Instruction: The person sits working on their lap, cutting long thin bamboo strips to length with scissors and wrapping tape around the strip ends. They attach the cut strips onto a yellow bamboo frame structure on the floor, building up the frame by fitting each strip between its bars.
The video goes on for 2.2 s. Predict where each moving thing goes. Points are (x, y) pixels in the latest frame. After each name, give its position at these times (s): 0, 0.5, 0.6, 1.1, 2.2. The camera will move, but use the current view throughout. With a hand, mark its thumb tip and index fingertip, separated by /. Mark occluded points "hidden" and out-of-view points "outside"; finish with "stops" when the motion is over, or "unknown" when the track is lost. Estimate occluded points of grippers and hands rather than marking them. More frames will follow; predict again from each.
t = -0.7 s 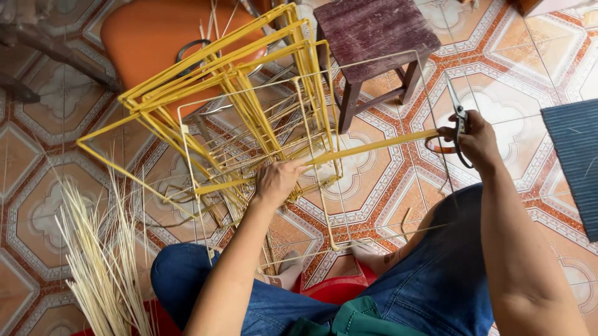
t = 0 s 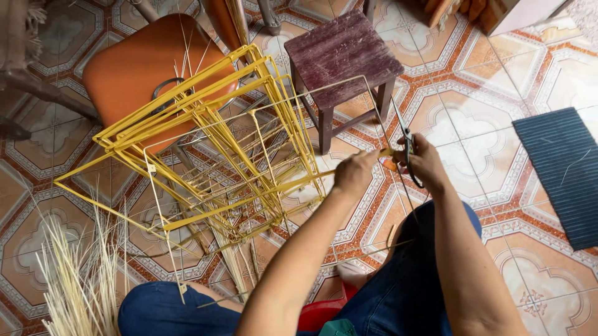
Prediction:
black-handled scissors: (407, 147) (426, 151) (455, 154) hidden (393, 288)
roll of yellow tape: (396, 161) (406, 169) (429, 168) (480, 187) outside
pale rectangular bamboo frame: (273, 182) (264, 187) (254, 192) (223, 205) outside
left hand: (370, 156)/(375, 152) (404, 161)/(402, 162) (420, 163)/(412, 163) outside/(430, 304) outside
right hand: (394, 151)/(399, 144) (409, 158)/(412, 146) (435, 155)/(438, 143) (515, 122)/(477, 157) (387, 333)/(373, 294)

